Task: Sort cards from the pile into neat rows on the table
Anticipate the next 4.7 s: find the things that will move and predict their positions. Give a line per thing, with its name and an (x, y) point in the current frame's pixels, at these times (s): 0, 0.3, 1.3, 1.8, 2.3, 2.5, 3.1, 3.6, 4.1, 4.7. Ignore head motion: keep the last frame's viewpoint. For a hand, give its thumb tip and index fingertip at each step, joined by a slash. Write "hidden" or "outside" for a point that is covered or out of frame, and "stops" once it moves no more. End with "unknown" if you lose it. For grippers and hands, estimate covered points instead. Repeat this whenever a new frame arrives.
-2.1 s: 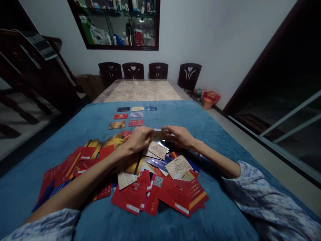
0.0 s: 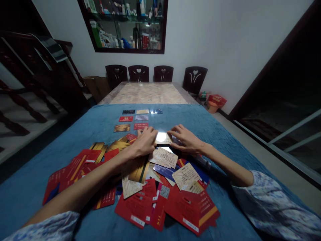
cream printed card: (162, 138) (160, 134) (147, 117) (144, 112) stops
left hand: (153, 144)/(157, 139) (148, 139)/(153, 136) (140, 122)/(142, 120) (139, 116)/(140, 116) (139, 116)/(139, 115) (140, 116)/(139, 115) (139, 116)/(139, 116) (139, 116)/(139, 116) (140, 113)/(141, 112) (142, 118)/(145, 115)
right hand: (170, 144)/(165, 135) (166, 139)/(163, 132) (153, 122)/(153, 119) (151, 115)/(149, 113) (149, 113)/(148, 113) (149, 113)/(148, 113) (149, 114)/(147, 113) (149, 114)/(147, 113) (152, 113)/(147, 110) (158, 117)/(157, 118)

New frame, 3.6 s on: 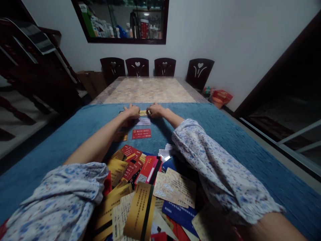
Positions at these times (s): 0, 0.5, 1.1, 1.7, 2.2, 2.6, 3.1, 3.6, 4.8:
gold card with black stripe: (139, 211) (139, 211) (139, 211) (139, 211) (139, 211) (142, 209) (144, 198) (147, 191) (156, 183)
left hand: (138, 119)/(138, 118) (140, 115)/(141, 113) (142, 123)/(145, 118) (144, 138)/(150, 134) (146, 165)/(147, 165) (142, 201)/(145, 172) (143, 184)/(142, 172) (140, 174)/(148, 172) (156, 191)/(151, 179)
right hand: (151, 115)/(148, 114) (154, 115)/(148, 111) (163, 121)/(160, 122) (168, 136)/(166, 138) (156, 164)/(154, 165) (151, 180)/(149, 178) (156, 184)/(149, 179) (154, 195)/(146, 174) (165, 178)/(158, 168)

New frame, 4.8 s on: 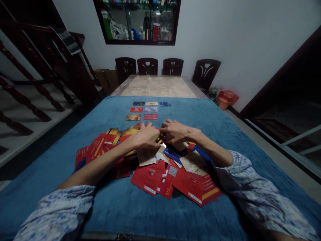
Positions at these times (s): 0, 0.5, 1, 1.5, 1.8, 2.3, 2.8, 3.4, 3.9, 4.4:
gold card with black stripe: (160, 139) (158, 139) (156, 136) (154, 131) (153, 131) (153, 131) (154, 131) (153, 128) (145, 120) (135, 116)
left hand: (159, 146)/(157, 141) (154, 145)/(155, 140) (148, 141)/(148, 140) (143, 130)/(148, 133) (145, 130)/(151, 128) (146, 129)/(150, 128) (147, 136)/(149, 132) (146, 132)/(147, 130) (139, 125)/(139, 123) (127, 120)/(130, 119)
right hand: (166, 141)/(162, 136) (165, 139)/(159, 136) (162, 134)/(159, 135) (162, 129)/(157, 125) (162, 129)/(159, 125) (161, 134)/(158, 127) (160, 135)/(160, 129) (160, 133)/(161, 128) (151, 126)/(152, 121) (140, 121)/(142, 118)

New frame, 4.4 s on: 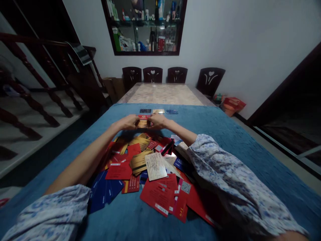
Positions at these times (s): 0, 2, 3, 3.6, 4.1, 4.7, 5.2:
red card with gold lettering: (164, 142) (164, 142) (164, 142) (167, 144) (170, 145) (169, 143) (167, 138)
right hand: (148, 129)/(149, 125) (149, 127)/(150, 124) (184, 137)/(179, 135) (173, 144)/(169, 140) (173, 147)/(168, 144) (173, 141)/(169, 143) (172, 134)/(168, 132)

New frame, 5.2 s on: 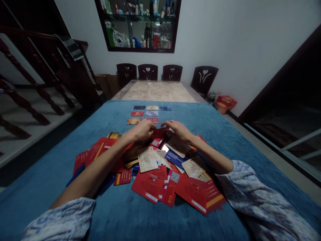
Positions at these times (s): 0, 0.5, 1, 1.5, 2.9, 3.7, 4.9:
red card with gold lettering: (159, 133) (158, 133) (158, 133) (160, 132) (166, 114) stops
left hand: (151, 131)/(155, 136) (153, 133)/(155, 130) (153, 137)/(155, 132) (153, 137)/(156, 132) (160, 118)/(160, 117) (161, 117)/(163, 116) (146, 126)/(149, 125)
right hand: (164, 130)/(160, 128) (165, 136)/(159, 129) (164, 137)/(159, 128) (165, 136)/(162, 129) (170, 117)/(169, 115) (171, 117)/(169, 116) (163, 118)/(160, 117)

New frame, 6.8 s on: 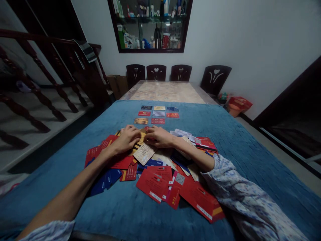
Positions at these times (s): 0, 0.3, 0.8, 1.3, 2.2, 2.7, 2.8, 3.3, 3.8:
gold card with black stripe: (141, 137) (142, 136) (144, 136) (143, 135) (142, 132) stops
left hand: (139, 139)/(141, 139) (141, 149)/(141, 142) (142, 143)/(142, 142) (143, 150)/(143, 145) (137, 136)/(139, 139) (134, 135)/(140, 132) (135, 135)/(140, 131) (137, 134)/(140, 132) (137, 133)/(141, 129)
right hand: (146, 142)/(144, 142) (148, 149)/(143, 144) (147, 145)/(147, 139) (149, 149)/(148, 141) (150, 134)/(147, 136) (151, 131)/(146, 129) (152, 131)/(146, 129) (152, 132)/(146, 129) (152, 135)/(145, 126)

